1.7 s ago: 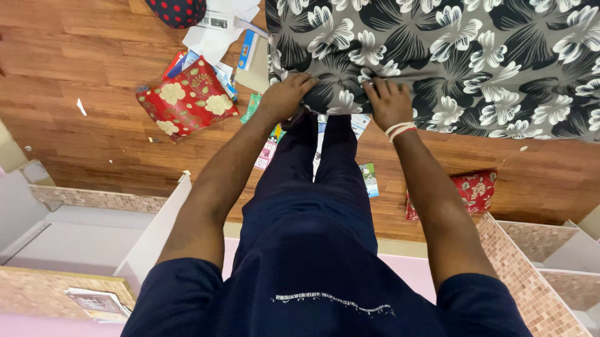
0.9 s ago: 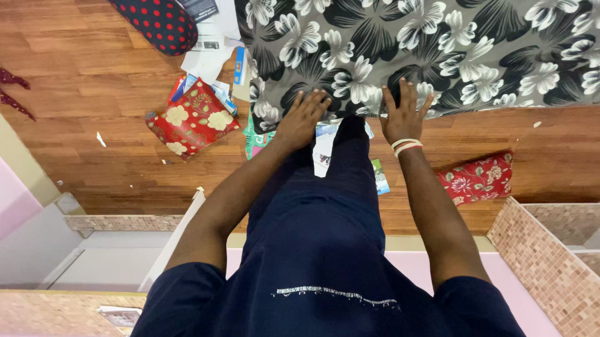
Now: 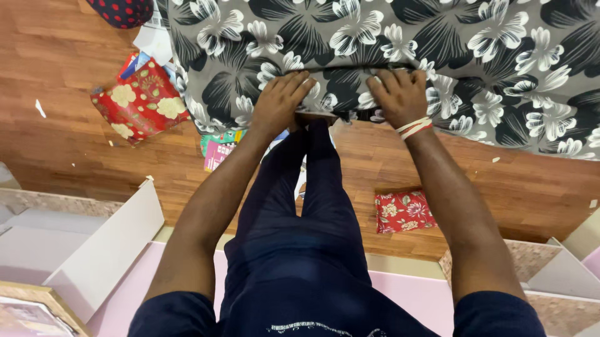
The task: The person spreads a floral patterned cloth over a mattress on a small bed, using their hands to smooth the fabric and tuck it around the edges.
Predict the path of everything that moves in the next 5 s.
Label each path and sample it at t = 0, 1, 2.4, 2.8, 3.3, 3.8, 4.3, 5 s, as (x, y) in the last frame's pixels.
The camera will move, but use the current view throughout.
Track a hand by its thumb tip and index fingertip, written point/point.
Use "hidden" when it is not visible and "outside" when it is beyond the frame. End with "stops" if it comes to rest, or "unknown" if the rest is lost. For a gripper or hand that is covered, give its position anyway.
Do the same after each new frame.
grey and black floral bedsheet: (384, 64) (378, 76) (397, 85) (397, 87) (393, 85) (443, 82) (453, 75) (532, 44)
left hand: (298, 103)/(312, 81) (322, 128)/(325, 90) (377, 93)/(403, 77) (366, 118)/(386, 102) (429, 116)/(468, 98) (454, 107)/(490, 92) (472, 141)/(502, 112) (538, 109)/(583, 86)
right hand: (376, 91)/(370, 81) (330, 117)/(337, 107) (478, 104)/(471, 99) (436, 124)/(437, 110) (471, 132)/(472, 107) (536, 110)/(531, 102) (506, 147)/(528, 118) outside

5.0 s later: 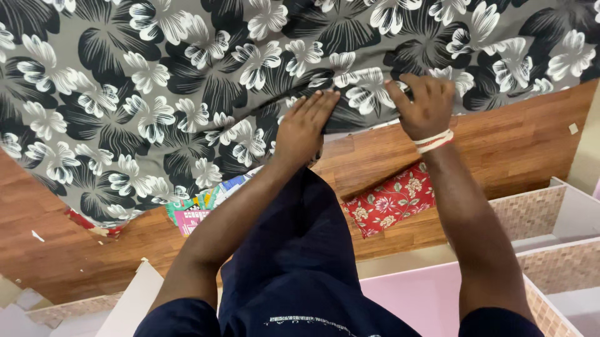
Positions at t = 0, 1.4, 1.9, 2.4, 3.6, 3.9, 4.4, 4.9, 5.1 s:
grey and black floral bedsheet: (262, 80) (385, 54) (382, 65) (391, 71) (457, 53) (479, 43) (464, 36) (517, 3) (486, 8)
left hand: (316, 122)/(334, 92) (405, 97)/(427, 72) (424, 114)/(436, 81) (459, 70)/(484, 37) (545, 61)/(563, 27) (583, 57)/outside outside outside outside
right hand: (403, 91)/(389, 83) (496, 58)/(483, 51) (497, 101)/(502, 60) (566, 38)/(546, 29) outside outside outside outside outside

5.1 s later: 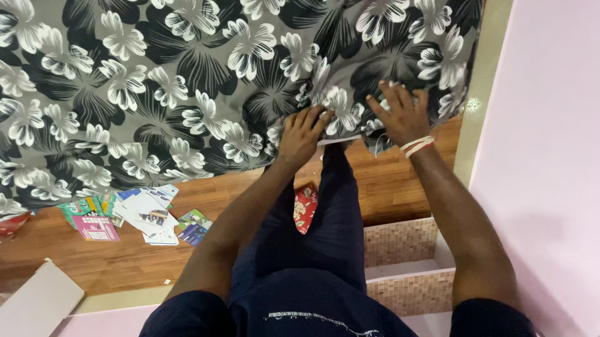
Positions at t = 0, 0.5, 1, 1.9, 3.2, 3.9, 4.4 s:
grey and black floral bedsheet: (225, 84) (258, 93) (290, 95) (254, 93) (254, 93) outside outside
left hand: (313, 129)/(331, 106) (368, 125)/(393, 99) (372, 123)/(393, 100) (345, 239)/(340, 227) (443, 182)/(429, 174) (514, 116)/(480, 116) (453, 109)/(438, 84)
right hand: (383, 105)/(369, 96) (428, 118)/(406, 93) (444, 99)/(433, 96) (506, 176)/(500, 160) outside outside/(509, 17) (466, 15)/(432, 52)

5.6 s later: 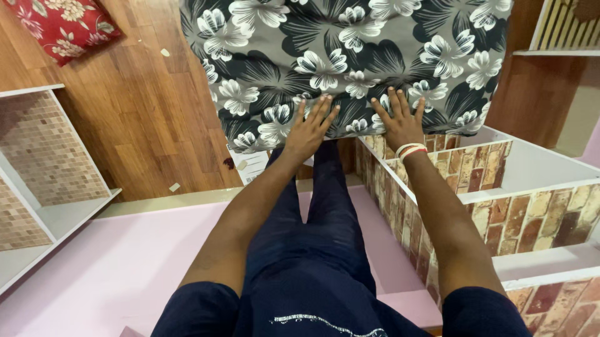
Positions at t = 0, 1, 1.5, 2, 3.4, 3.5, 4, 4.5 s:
grey and black floral bedsheet: (347, 67) (348, 20) outside outside outside stops
left hand: (318, 127)/(336, 105) (314, 147)/(313, 131) (290, 151)/(287, 137) (307, 117)/(306, 108) (412, 118)/(394, 109) (417, 114)/(399, 104) (389, 109)/(382, 109) (407, 78)/(395, 75)
right hand: (387, 125)/(374, 99) (408, 150)/(406, 129) (442, 175)/(445, 157) (441, 142)/(445, 129) (561, 77)/(537, 71) (571, 71)/(546, 64) (561, 72)/(552, 58) outside/(587, 31)

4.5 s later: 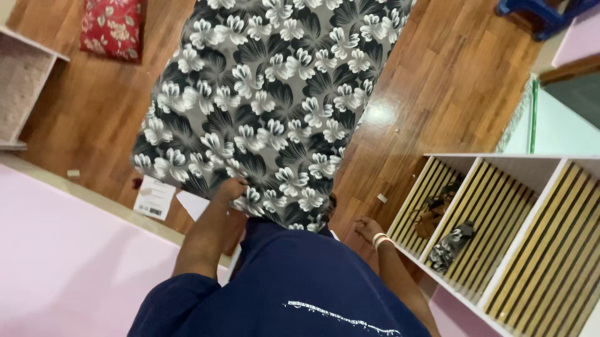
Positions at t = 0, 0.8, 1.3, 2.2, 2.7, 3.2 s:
grey and black floral bedsheet: (272, 103) (272, 103) (315, 124) (315, 131) (317, 138) (321, 126)
left hand: (252, 186)/(250, 182) (292, 243)/(290, 234) (312, 229)/(296, 215) (284, 212)/(279, 192) (313, 222)/(306, 205) (337, 151)/(330, 137)
right hand: (353, 227)/(352, 220) (365, 196)/(361, 187) (363, 173)/(355, 166) (317, 146)/(303, 150) (335, 164)/(321, 166) (357, 120)/(335, 110)

